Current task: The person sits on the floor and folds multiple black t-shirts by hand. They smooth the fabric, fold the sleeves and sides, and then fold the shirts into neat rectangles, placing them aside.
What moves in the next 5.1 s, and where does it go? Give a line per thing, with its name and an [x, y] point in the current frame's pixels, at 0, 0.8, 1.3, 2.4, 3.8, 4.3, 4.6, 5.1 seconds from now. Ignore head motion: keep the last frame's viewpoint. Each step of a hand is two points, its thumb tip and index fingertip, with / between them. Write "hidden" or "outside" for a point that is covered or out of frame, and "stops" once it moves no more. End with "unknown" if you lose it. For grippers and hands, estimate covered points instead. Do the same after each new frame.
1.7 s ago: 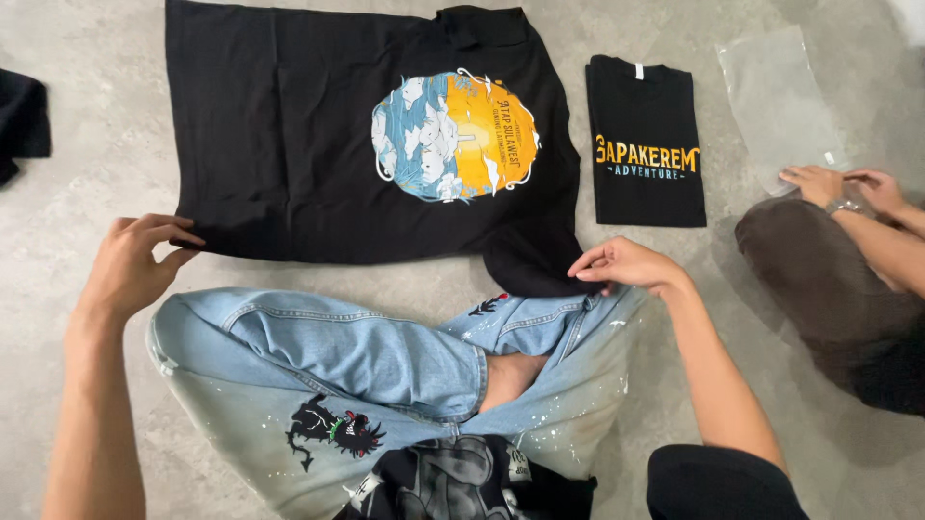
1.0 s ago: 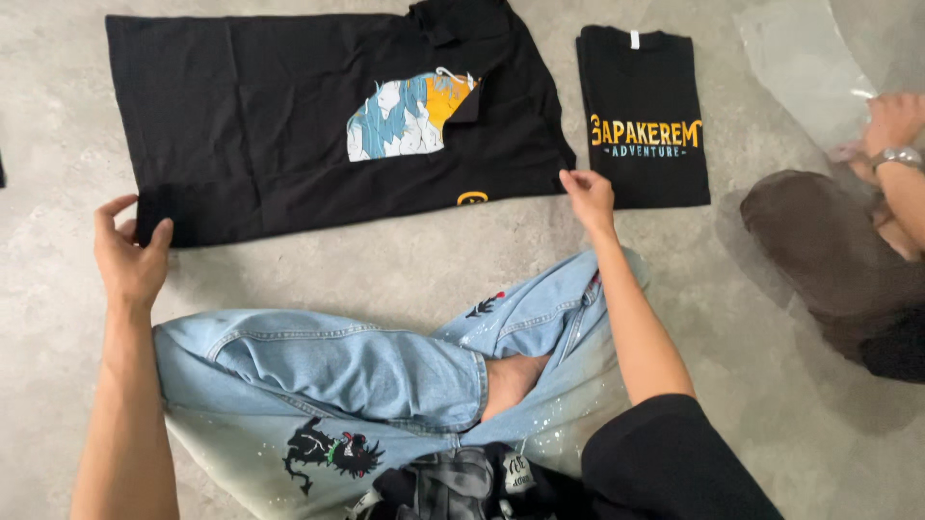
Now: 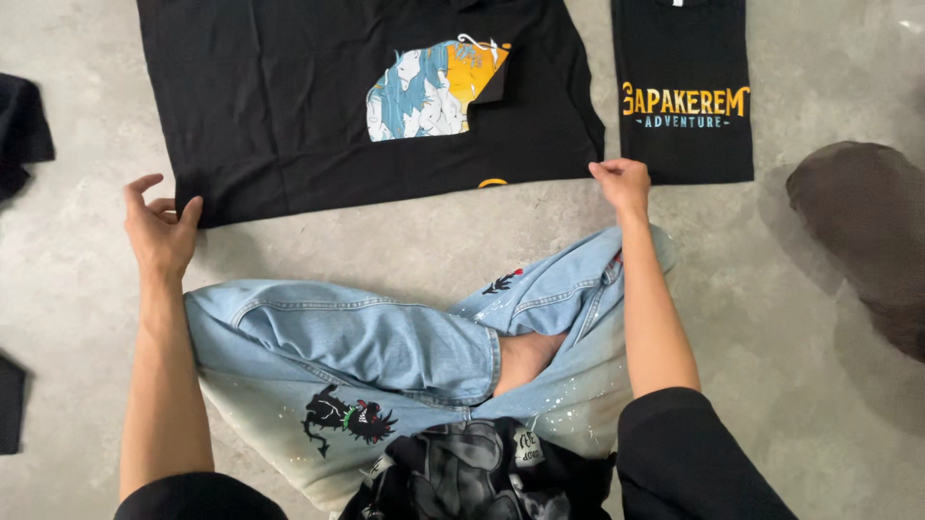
black t-shirt with blue and orange back graphic: [376, 98] [388, 124] [391, 121] [364, 117] [366, 115] [365, 113] [376, 132] [396, 143]
left hand: [195, 201]/[159, 181] [188, 211]/[165, 193] [190, 197]/[177, 186] [199, 195]/[189, 189] [178, 34]/[172, 26] [143, 68]/[140, 54] [192, 147]/[180, 114] [189, 139]/[147, 135]
right hand: [590, 166]/[596, 168] [587, 189]/[598, 199] [601, 182]/[610, 185] [487, 71]/[488, 63] [504, 1]/outside [561, 34]/[551, 29] [585, 113]/[577, 119] [545, 157]/[564, 145]

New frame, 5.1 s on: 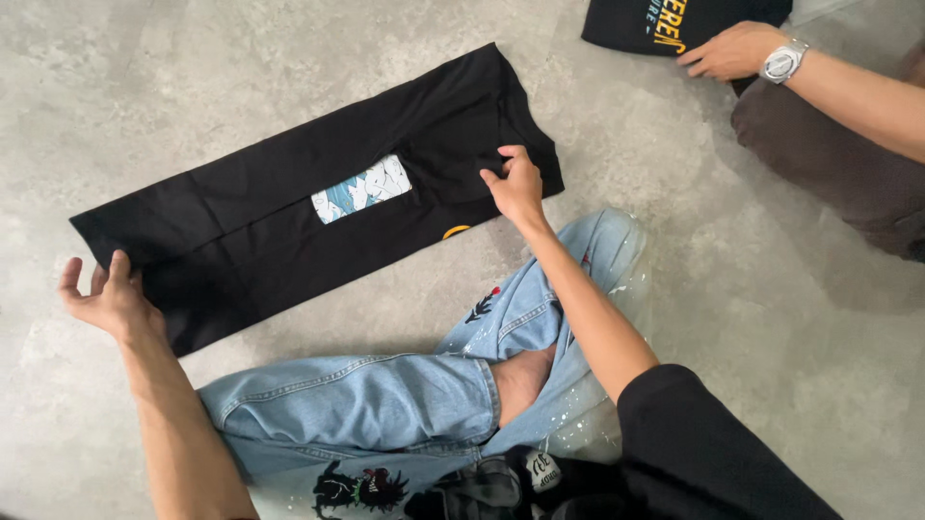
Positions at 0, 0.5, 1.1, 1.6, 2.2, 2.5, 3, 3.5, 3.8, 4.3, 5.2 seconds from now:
black t-shirt with blue and orange back graphic: [330, 199] [315, 205] [302, 206] [299, 202] [292, 203] [301, 205] [310, 207] [311, 210] [332, 200] [299, 204] [383, 160]
left hand: [120, 255]/[77, 263] [108, 254]/[70, 252] [61, 230]/[31, 237] [131, 207]/[84, 187] [212, 266]/[154, 232] [232, 289]/[168, 247] [232, 309]/[156, 280] [186, 317]/[113, 329] [187, 314]/[155, 330] [152, 321]/[147, 329] [442, 183]/[429, 177]
right hand: [483, 172]/[500, 153] [485, 187]/[503, 165] [488, 189]/[505, 170] [441, 94]/[468, 50] [434, 148]/[442, 106] [438, 168]/[450, 122] [420, 207]/[428, 156] [404, 214]/[413, 166] [218, 239]/[212, 220] [85, 252]/[78, 234] [385, 79]/[368, 43]

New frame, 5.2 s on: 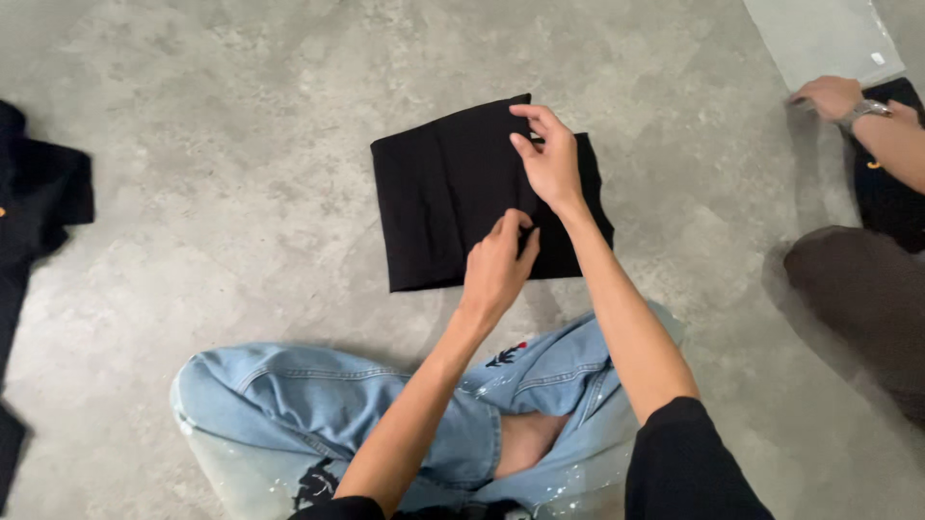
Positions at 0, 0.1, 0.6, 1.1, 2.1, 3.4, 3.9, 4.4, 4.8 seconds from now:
black t-shirt with blue and orange back graphic: [488, 202] [497, 204] [513, 211] [510, 210] [513, 212] [509, 217] [482, 234] [451, 238] [454, 235]
left hand: [535, 236]/[525, 228] [575, 241]/[565, 232] [591, 258]/[588, 247] [598, 268]/[597, 255] [435, 156]/[430, 149] [442, 203]/[402, 193] [403, 195]/[387, 186] [522, 305]/[519, 277] [527, 290]/[529, 295]
right hand: [512, 138]/[509, 108] [556, 151]/[568, 117] [585, 162]/[610, 132] [589, 170]/[609, 147] [558, 178]/[576, 156] [564, 180]/[590, 173] [542, 196]/[547, 183] [532, 176]/[542, 163] [535, 170]/[542, 172]

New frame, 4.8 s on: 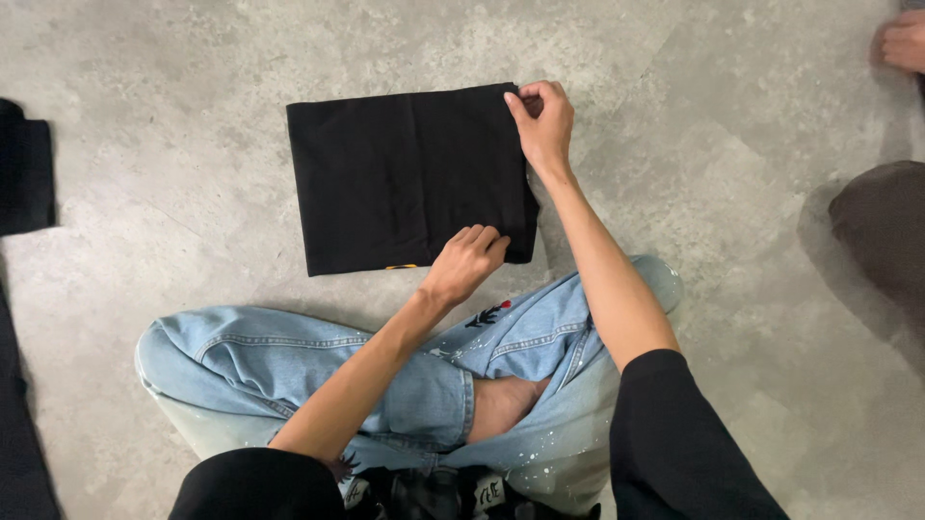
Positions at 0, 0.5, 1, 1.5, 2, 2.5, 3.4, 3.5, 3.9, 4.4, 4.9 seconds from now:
black t-shirt with blue and orange back graphic: [410, 181] [410, 181] [411, 187] [368, 111] [367, 113] [403, 189] [401, 198] [402, 192] [395, 190] [406, 190] [409, 193]
left hand: [495, 242]/[498, 248] [511, 268]/[517, 217] [321, 143]/[294, 116] [228, 68]/[223, 42] [297, 227]/[304, 215] [430, 315]/[446, 292] [381, 182]/[350, 136] [386, 181]/[356, 136] [364, 143]/[333, 97] [327, 180]/[303, 167] [349, 227]/[345, 225]
right hand: [507, 94]/[516, 97] [499, 105]/[518, 78] [497, 108]/[513, 87] [480, 47]/[480, 14] [512, 173]/[510, 157] [499, 179]/[526, 148] [407, 170]/[424, 123] [411, 162]/[439, 111] [418, 125]/[431, 75] [482, 150]/[501, 129] [489, 195]/[500, 190]

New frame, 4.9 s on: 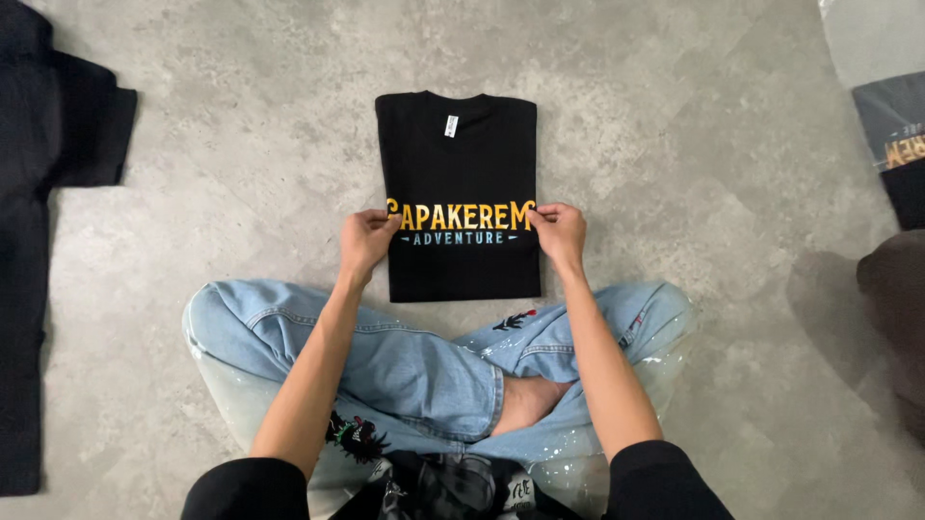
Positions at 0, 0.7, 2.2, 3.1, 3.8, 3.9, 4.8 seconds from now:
left hand: [406, 218]/[400, 217] [386, 259]/[386, 261] [393, 230]/[388, 232] [399, 211]/[394, 216] [396, 188]/[394, 197] [401, 189]/[393, 192] [434, 201]/[414, 166]
right hand: [526, 211]/[536, 209] [522, 267]/[531, 259] [525, 240]/[534, 241] [526, 217]/[535, 216] [531, 192]/[537, 197] [532, 189]/[539, 190] [492, 209]/[515, 180]

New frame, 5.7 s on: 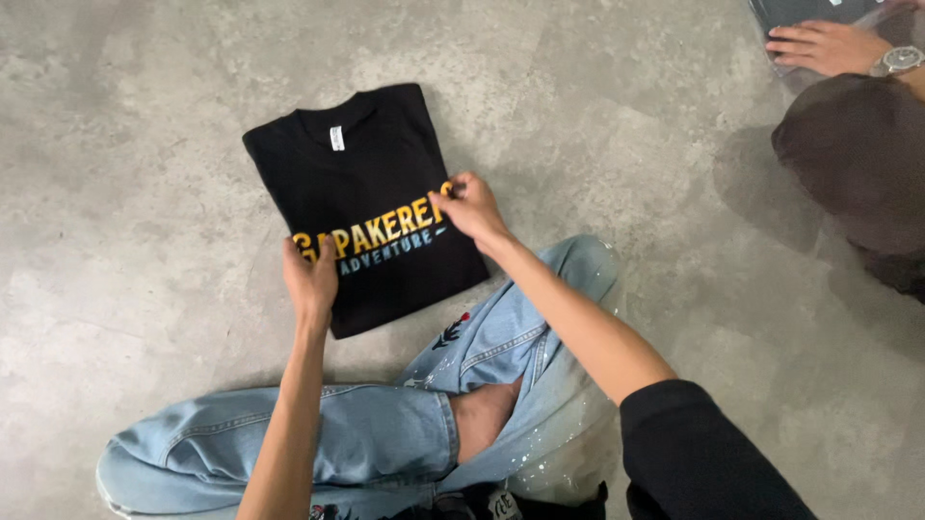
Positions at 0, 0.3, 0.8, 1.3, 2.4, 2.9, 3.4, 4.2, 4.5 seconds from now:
black t-shirt with blue and orange back graphic: [367, 211] [515, 100] [576, 77] [641, 86] stops
black t-shirt with Gapakerem Adventure lettering: outside outside outside outside outside outside outside [258, 190] [262, 242]
left hand: [329, 236]/[316, 237] [479, 125]/[453, 112] [547, 177]/[543, 131] [431, 244]/[430, 203] outside outside outside [167, 369]/[160, 365] [138, 401]/[136, 398]
right hand: [431, 198]/[448, 184] [588, 75]/[603, 59] [557, 117]/[582, 87] [448, 171]/[451, 132] outside outside outside [531, 221]/[524, 207] [532, 256]/[524, 275]

